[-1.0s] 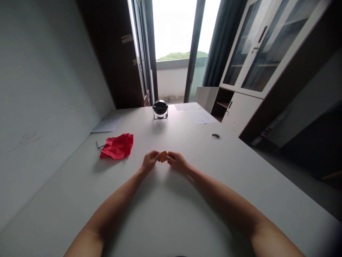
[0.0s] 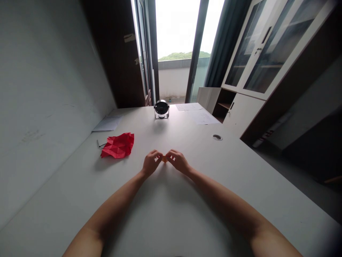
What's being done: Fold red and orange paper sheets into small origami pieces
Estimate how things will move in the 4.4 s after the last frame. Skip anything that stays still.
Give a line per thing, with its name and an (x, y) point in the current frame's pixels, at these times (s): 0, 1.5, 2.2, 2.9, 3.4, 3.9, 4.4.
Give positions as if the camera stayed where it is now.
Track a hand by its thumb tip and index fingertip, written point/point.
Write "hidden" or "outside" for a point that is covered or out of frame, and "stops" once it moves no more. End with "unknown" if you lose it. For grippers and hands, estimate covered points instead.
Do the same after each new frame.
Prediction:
left hand: (164, 157)/(163, 158) (158, 153)/(157, 153) (164, 159)/(163, 161) stops

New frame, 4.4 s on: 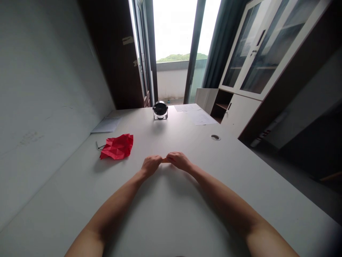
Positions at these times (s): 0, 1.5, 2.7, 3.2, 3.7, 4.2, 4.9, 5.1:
orange origami paper boat: (165, 160) (190, 141) (194, 138) stops
red paper sheet: (118, 147) (118, 147) (118, 147) (116, 146) (120, 141) (161, 155) (161, 154) (162, 157)
left hand: (163, 160)/(161, 163) (156, 156)/(157, 158) (149, 152)/(151, 153) (124, 149)/(123, 148) (133, 146)/(134, 145) (160, 156)/(162, 165) (155, 159)/(155, 151) (158, 162)/(158, 152)
right hand: (168, 159)/(168, 160) (194, 147)/(194, 143) (193, 144)/(192, 142) (190, 145)/(189, 145) (187, 146)/(185, 146) (183, 145)/(181, 146) (169, 160)/(167, 155) (167, 161)/(164, 154)

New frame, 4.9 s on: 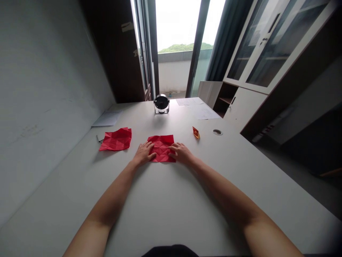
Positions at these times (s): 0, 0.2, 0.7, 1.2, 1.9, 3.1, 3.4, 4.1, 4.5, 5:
right hand: (170, 154)/(168, 149) (167, 155)/(164, 149) (167, 156)/(165, 146) (170, 154)/(170, 143) (172, 152)/(171, 146) (172, 150)/(170, 142) (168, 156)/(166, 147) (165, 155)/(164, 147) (166, 149)/(164, 143) (167, 147)/(166, 141)

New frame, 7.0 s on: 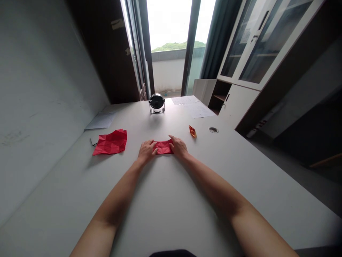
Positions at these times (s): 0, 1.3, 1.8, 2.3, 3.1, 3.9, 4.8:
left hand: (157, 149)/(157, 143) (153, 147)/(153, 142) (157, 149)/(155, 142) (157, 148)/(155, 142) (151, 146)/(149, 135) (158, 149)/(162, 146) (158, 157)/(160, 147)
right hand: (171, 144)/(170, 136) (166, 146)/(167, 138) (168, 145)/(170, 138) (165, 148)/(166, 141) (161, 152)/(159, 144) (165, 146)/(164, 139) (162, 149)/(160, 142)

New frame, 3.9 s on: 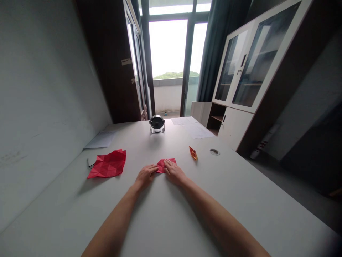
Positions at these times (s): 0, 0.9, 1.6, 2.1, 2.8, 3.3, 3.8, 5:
left hand: (156, 172)/(161, 169) (157, 182)/(159, 171) (155, 179)/(155, 168) (151, 170)/(153, 170) unknown
right hand: (164, 169)/(163, 161) (161, 172)/(160, 165) (171, 164)/(173, 157) (166, 170)/(166, 159) (165, 171)/(163, 161) (167, 167)/(164, 167) (170, 167)/(168, 166) (165, 171)/(165, 164)

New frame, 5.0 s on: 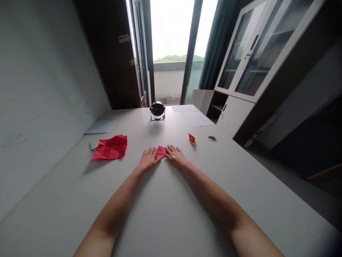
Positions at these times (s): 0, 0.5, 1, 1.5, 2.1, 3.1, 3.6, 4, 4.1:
red paper sheet: (161, 152) (163, 151) (159, 154) (161, 162) (158, 155) (159, 151) (164, 151) stops
left hand: (161, 158)/(158, 149) (161, 159)/(159, 150) (154, 151)/(154, 144) (158, 154)/(158, 156) (152, 148)/(152, 150) (151, 147)/(152, 148) (155, 149)/(156, 150) (158, 150)/(159, 152) (159, 150)/(160, 152)
right hand: (165, 155)/(165, 148) (169, 149)/(170, 146) (169, 150)/(166, 149) (165, 152)/(165, 153) (172, 145)/(171, 150) (162, 152)/(161, 150) stops

